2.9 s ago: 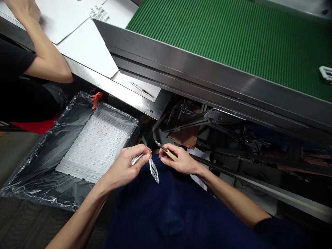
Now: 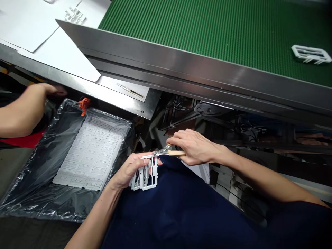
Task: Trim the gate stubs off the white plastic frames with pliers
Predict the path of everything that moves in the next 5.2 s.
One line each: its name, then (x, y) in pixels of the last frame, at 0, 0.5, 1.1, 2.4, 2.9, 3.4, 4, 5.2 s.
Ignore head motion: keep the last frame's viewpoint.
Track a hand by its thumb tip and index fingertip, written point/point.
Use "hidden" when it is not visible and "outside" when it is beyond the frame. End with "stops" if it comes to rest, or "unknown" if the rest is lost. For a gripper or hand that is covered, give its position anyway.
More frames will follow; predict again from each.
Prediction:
pliers with tan handles: (170, 151) (171, 151) (152, 146) (166, 136) (164, 136) (166, 133) (154, 137) (155, 135)
stack of white plastic frames: (145, 173) (146, 174) (145, 173) (142, 153) (143, 153) (141, 153) (140, 150) (145, 149)
left hand: (150, 160)/(159, 161) (151, 163)/(160, 164) (153, 159)/(159, 161) (133, 135)/(144, 137) (141, 137)/(144, 136) (141, 138)/(141, 138) (133, 130)/(140, 136) (142, 133)/(142, 138)
right hand: (180, 153)/(170, 146) (180, 152)/(177, 151) (153, 157)/(152, 149) (164, 137)/(158, 141) (162, 137)/(156, 141) (160, 138)/(161, 141) (144, 144)/(148, 142) (149, 145)/(147, 142)

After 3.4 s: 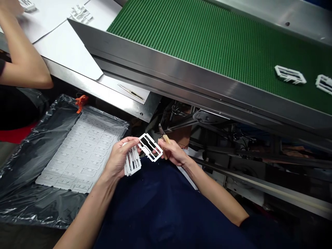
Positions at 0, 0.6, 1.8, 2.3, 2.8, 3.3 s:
pliers with tan handles: (165, 137) (153, 140) (154, 139) (158, 134) (156, 137) (158, 134)
stack of white plastic frames: (139, 156) (138, 152) (143, 152) (145, 149) (145, 150) (149, 148)
left hand: (140, 141)/(140, 141) (133, 133)/(138, 138) (141, 136)/(140, 141) (137, 136)/(143, 133) (143, 136)/(143, 134) (146, 132)/(148, 134)
right hand: (159, 142)/(159, 145) (143, 147)/(147, 145) (147, 149)/(145, 145) (157, 142)/(150, 142) (150, 146)/(148, 144) (157, 140)/(149, 144)

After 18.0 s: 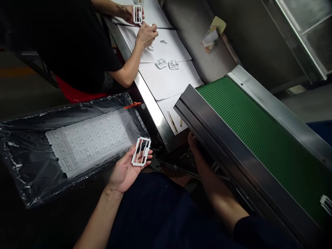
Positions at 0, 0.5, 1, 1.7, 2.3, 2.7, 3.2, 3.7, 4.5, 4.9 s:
pliers with tan handles: (181, 121) (181, 121) (190, 134) (220, 173) (214, 175) (212, 180) (199, 179) (214, 193) (227, 203) (229, 203)
white plastic frame: (141, 151) (127, 157) (135, 158) (151, 154) (154, 159) (156, 166) (157, 180) (159, 201) (163, 205) (162, 203)
left hand: (136, 149)/(143, 141) (120, 156)/(128, 147) (129, 157)/(135, 146) (147, 154)/(150, 141) (144, 146)/(150, 142) (156, 154)/(153, 153) (161, 165)/(156, 169) (161, 180)/(157, 186) (166, 183)/(160, 192) (167, 183)/(161, 189)

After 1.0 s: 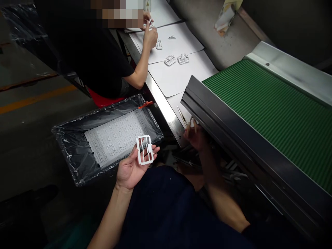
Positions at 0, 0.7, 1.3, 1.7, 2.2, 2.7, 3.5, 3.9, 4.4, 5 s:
pliers with tan handles: (191, 125) (205, 155) (200, 156) (199, 162) (192, 163) (200, 174) (204, 178) (202, 176) (208, 166) (214, 164)
white plastic frame: (145, 150) (158, 146) (160, 151) (163, 157) (164, 169) (164, 187) (167, 190) (167, 189) (167, 174) (167, 175)
left hand: (139, 149)/(144, 140) (154, 146)/(158, 135) (151, 139)/(157, 136) (161, 145)/(160, 145) (165, 156)/(161, 159) (166, 169)/(163, 174) (170, 172)/(165, 179) (172, 172)/(166, 177) (165, 156)/(179, 161) (169, 155)/(181, 176)
right hand: (192, 130)/(182, 130) (174, 154)/(175, 155) (169, 157)/(173, 157) (171, 163)/(174, 162) (169, 174)/(171, 169) (189, 182)/(183, 172) (197, 184)/(196, 177) (197, 178)/(202, 178) (198, 175)/(195, 171) (197, 172)/(194, 167)

